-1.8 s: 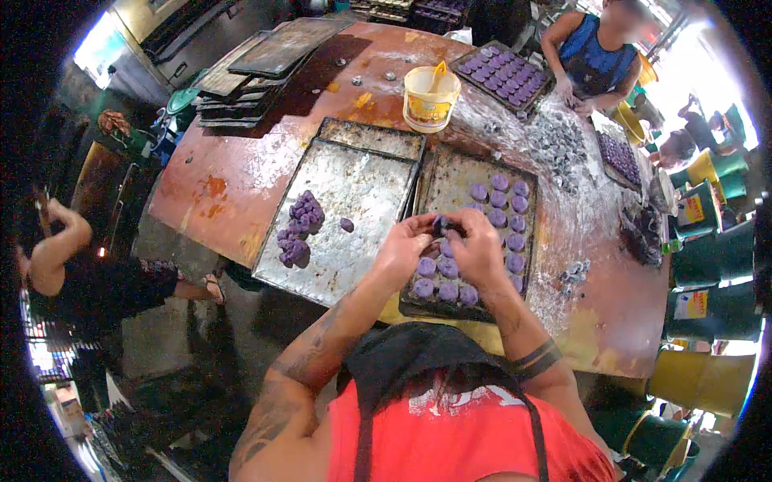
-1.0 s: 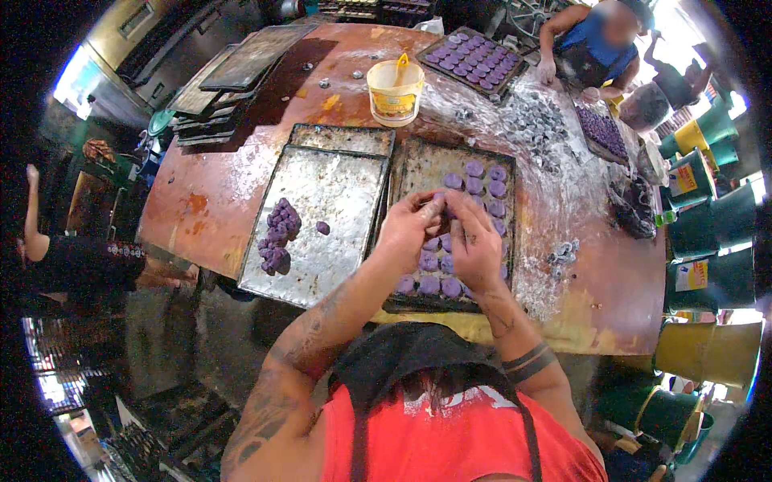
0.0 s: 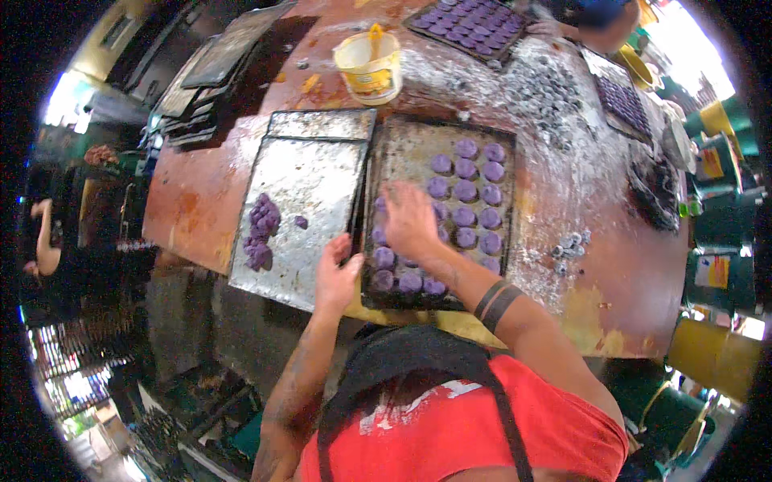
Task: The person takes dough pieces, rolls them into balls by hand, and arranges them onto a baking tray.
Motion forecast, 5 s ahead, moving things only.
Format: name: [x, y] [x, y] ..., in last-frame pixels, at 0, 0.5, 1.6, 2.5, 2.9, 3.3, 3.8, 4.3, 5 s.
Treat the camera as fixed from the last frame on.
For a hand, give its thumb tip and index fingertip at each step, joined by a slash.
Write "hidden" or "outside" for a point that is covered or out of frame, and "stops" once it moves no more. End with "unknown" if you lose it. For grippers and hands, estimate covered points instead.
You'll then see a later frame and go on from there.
purple dough ball: [300, 222] [300, 222] [417, 214] [427, 219] [419, 185] [412, 186] stops
purple dough ball: hidden hidden hidden hidden hidden hidden [256, 219] [332, 240] [385, 229]
left hand: [362, 254]/[349, 233] [301, 233]/[296, 228] [409, 213]/[415, 201] [413, 221]/[412, 213] [382, 248]/[373, 227] [383, 258]/[381, 245] [264, 221]/[264, 215] [344, 237]/[341, 218] [383, 232]/[384, 226]
right hand: [383, 213]/[386, 188] [560, 251]/[562, 245] [418, 220]/[421, 202] [425, 244]/[433, 218] [424, 183]/[427, 177] [517, 192]/[522, 177] [572, 265]/[572, 253] [351, 247]/[346, 230] [399, 229]/[407, 214]

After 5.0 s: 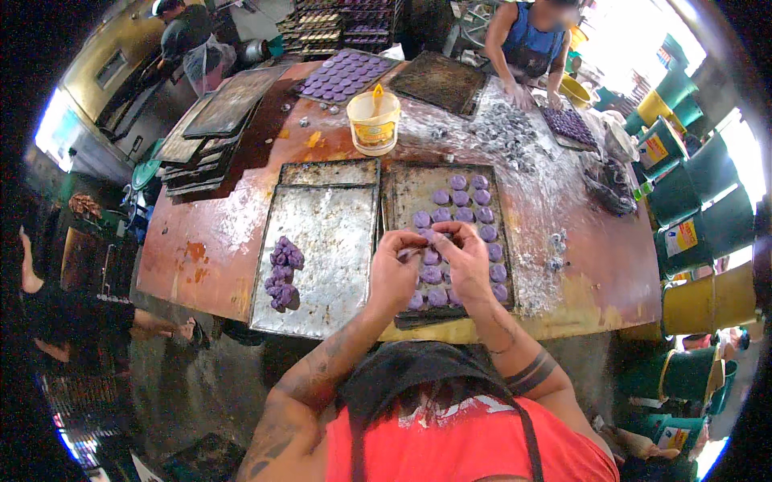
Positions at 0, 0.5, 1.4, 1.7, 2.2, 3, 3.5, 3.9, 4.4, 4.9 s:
purple dough ball: [428, 237] [454, 242] [404, 217] stops
purple dough ball: hidden hidden hidden [280, 257] [407, 246] [454, 224] [458, 230] [428, 214] [423, 199] [426, 198]
left hand: [419, 247]/[418, 243] [451, 243]/[453, 240] [314, 262]/[308, 257] [282, 264]/[278, 256] [405, 251]/[396, 240] [433, 234]/[435, 227] [455, 236]/[454, 229] [428, 244]/[412, 219] [361, 265]/[361, 257] [361, 240]/[359, 230]
right hand: [435, 239]/[438, 229] [443, 260]/[442, 235] [406, 224]/[408, 208] [520, 251]/[528, 238] [504, 252]/[504, 240] [455, 230]/[456, 218] [442, 252]/[441, 229] [429, 230]/[430, 221] [415, 221]/[414, 201] [544, 277]/[546, 263]

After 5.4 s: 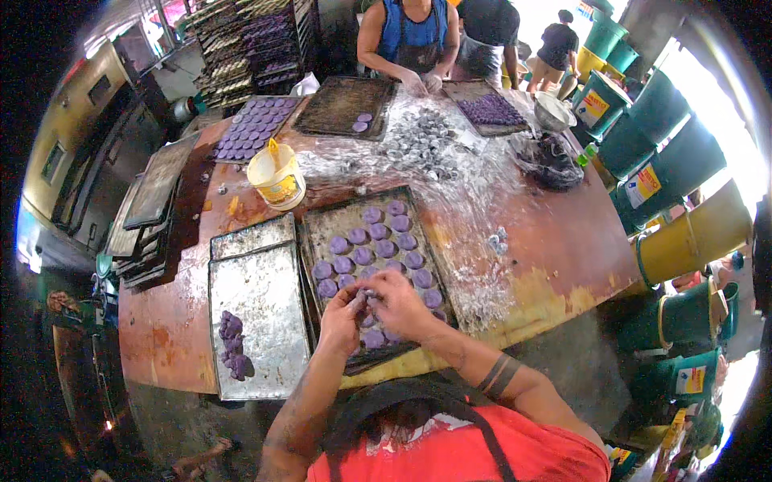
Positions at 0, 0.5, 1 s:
purple dough ball: [365, 295] [367, 278] [370, 290]
left hand: [364, 295]/[364, 284] [357, 285]/[350, 273] [370, 291]/[379, 284]
right hand: [371, 299]/[368, 281] [368, 277]/[365, 260] [366, 302]/[362, 284]

